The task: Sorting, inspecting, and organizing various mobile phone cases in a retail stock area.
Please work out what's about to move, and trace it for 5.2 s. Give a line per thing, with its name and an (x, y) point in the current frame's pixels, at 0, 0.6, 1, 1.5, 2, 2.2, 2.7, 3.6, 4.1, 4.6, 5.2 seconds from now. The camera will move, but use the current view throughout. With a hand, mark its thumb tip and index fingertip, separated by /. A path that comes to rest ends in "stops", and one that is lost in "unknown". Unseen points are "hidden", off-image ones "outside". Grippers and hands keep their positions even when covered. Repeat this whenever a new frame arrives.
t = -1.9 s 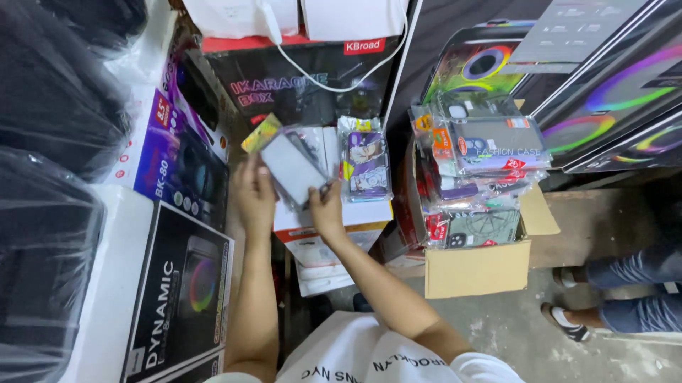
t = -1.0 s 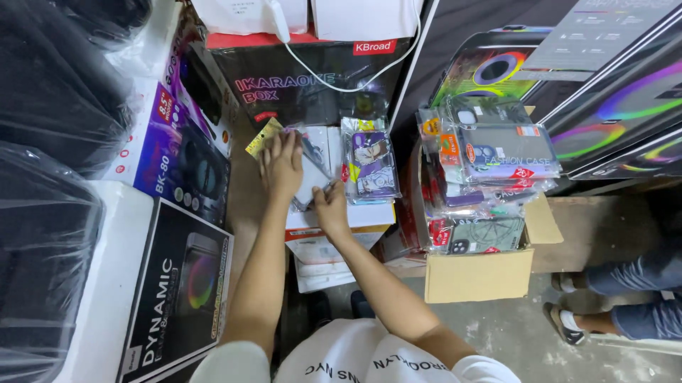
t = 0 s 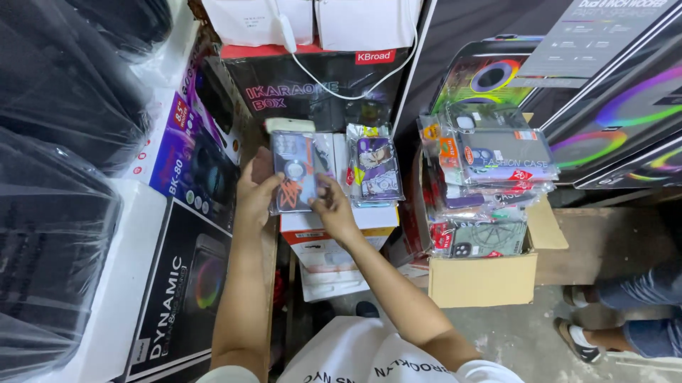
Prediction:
packaged phone case with orange graphic: (294, 170) (307, 167) (326, 157) (369, 160) (361, 160) stops
packaged gray phone case with pink label: (323, 155) (323, 155) (323, 155) (323, 155) (323, 155) (323, 155) (282, 157) (290, 167) (296, 161) (291, 159) (299, 165)
brown wiping cloth: (262, 167) (269, 194) (273, 213) (286, 245) (302, 177) (307, 157) (287, 169) (297, 143) (293, 154) (289, 166) (273, 173)
left hand: (290, 173)/(263, 151) (317, 158)/(314, 142) (274, 204)/(267, 184) (277, 228)/(272, 212) (286, 147)/(278, 130) (313, 166)/(319, 152) (297, 183)/(301, 163) (308, 156)/(313, 139) (306, 148)/(305, 133) (293, 170)/(295, 154) (295, 180)/(272, 153)
right hand: (309, 201)/(319, 174) (317, 197)/(326, 177) (351, 189)/(354, 167) (378, 191)/(382, 162) (311, 206)/(302, 183) (309, 212)/(302, 194) (304, 203)/(294, 186) (308, 196)/(315, 173) (310, 194)/(316, 174) (300, 199)/(317, 167) (309, 192)/(320, 172)

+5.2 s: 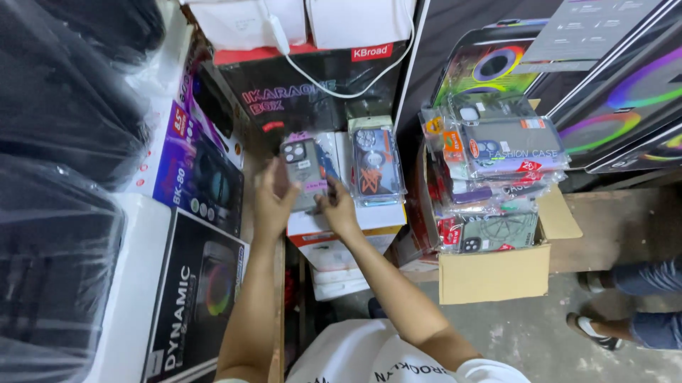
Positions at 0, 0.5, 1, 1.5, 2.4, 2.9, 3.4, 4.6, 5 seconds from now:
packaged gray phone case with pink label: (305, 172) (301, 171) (298, 177) (343, 159) (370, 162) stops
packaged blue phone case with orange rings: (328, 165) (328, 165) (328, 165) (328, 165) (328, 165) (309, 181) (295, 174) stops
brown wiping cloth: (279, 181) (286, 185) (293, 190) (301, 196) (297, 186) (295, 182) (310, 172) hidden (275, 191)
left hand: (302, 187)/(277, 161) (312, 177)/(309, 162) (304, 177)/(299, 160) (306, 194)/(302, 176) (319, 162)/(318, 149) (297, 178)/(296, 165) (318, 182)/(317, 163) (292, 186)/(291, 174) (301, 189)/(289, 178)
right hand: (316, 198)/(327, 177) (317, 202)/(320, 186) (315, 205)/(319, 187) (365, 192)/(372, 171) (327, 213)/(318, 192) (320, 208)/(308, 194) (315, 190)/(321, 187) (318, 197)/(325, 192) (294, 218)/(294, 191)

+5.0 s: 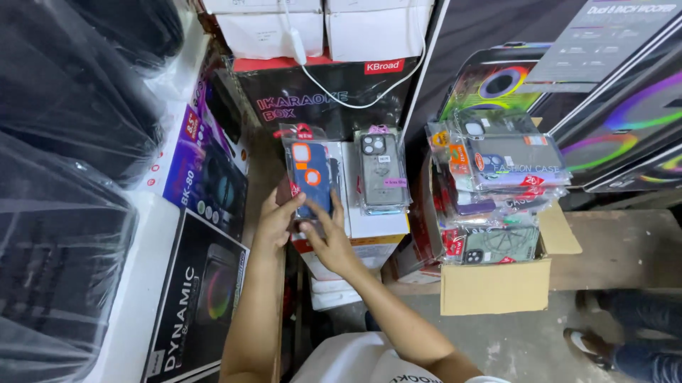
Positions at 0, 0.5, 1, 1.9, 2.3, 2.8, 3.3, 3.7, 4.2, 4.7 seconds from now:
packaged blue phone case with orange rings: (311, 179) (325, 191) (314, 193) (389, 165) stops
packaged black phone case with red stickers: (334, 173) (334, 173) (334, 173) (334, 173) (334, 173) (319, 186) (325, 199) (331, 200) (305, 190) (325, 197)
brown wiping cloth: (283, 195) hidden hidden hidden hidden (290, 199) (289, 198) (288, 196) (287, 195) (301, 182)
left hand: (309, 195)/(298, 182) (337, 183)/(338, 169) (311, 218)/(311, 201) (335, 165)/(334, 151) (316, 217)/(317, 199) (289, 194)/(286, 177) (333, 183)/(329, 168) (331, 167)/(328, 153) (311, 198)/(296, 180) (340, 209)/(342, 190)
right hand: (302, 223)/(304, 196) (330, 214)/(335, 203) (333, 215)/(340, 196) (313, 251)/(332, 211) (311, 245)/(326, 206) (326, 209)/(330, 186) (336, 216)/(337, 222) (341, 215)/(342, 220) (321, 229)/(314, 198) (331, 228)/(339, 209)

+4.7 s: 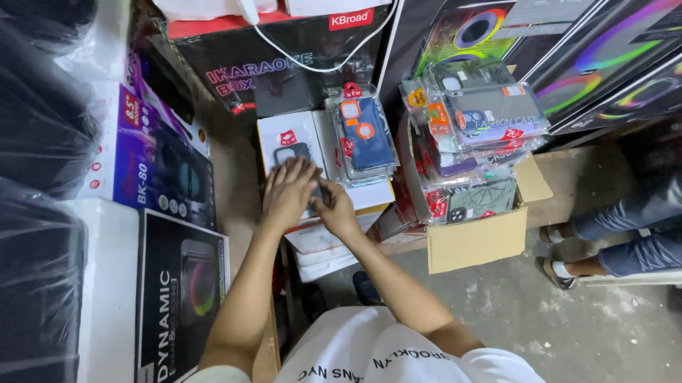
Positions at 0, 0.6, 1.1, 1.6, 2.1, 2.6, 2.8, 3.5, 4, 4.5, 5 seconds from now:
packaged blue phone case with orange rings: (364, 133) (364, 133) (364, 133) (364, 133) (364, 133) (364, 133) (364, 133) (306, 124) (345, 120) (418, 118) (418, 115)
packaged black phone case with red stickers: (299, 172) (316, 217) (395, 228) (446, 200) (427, 56) (415, 71) stops
brown wiping cloth: (272, 160) (286, 143) (271, 131) stops
left hand: (317, 182)/(317, 162) (290, 129)/(281, 110) (374, 233)/(348, 195) (449, 226)/(426, 212) (427, 73)/(408, 59) (464, 177)/(431, 196) (470, 188)/(432, 203) (324, 156)/(299, 149) (418, 154)/(394, 152) (492, 126)/(461, 133) (487, 130)/(460, 135)
right hand: (310, 203)/(317, 183) (342, 240)/(343, 214) (459, 244)/(451, 221) (510, 206)/(509, 171) (490, 50)/(490, 26) (507, 147)/(486, 126) (508, 161)/(486, 141) (327, 131)/(322, 145) (422, 103)/(408, 98) (497, 97)/(483, 96) (484, 86)/(477, 71)

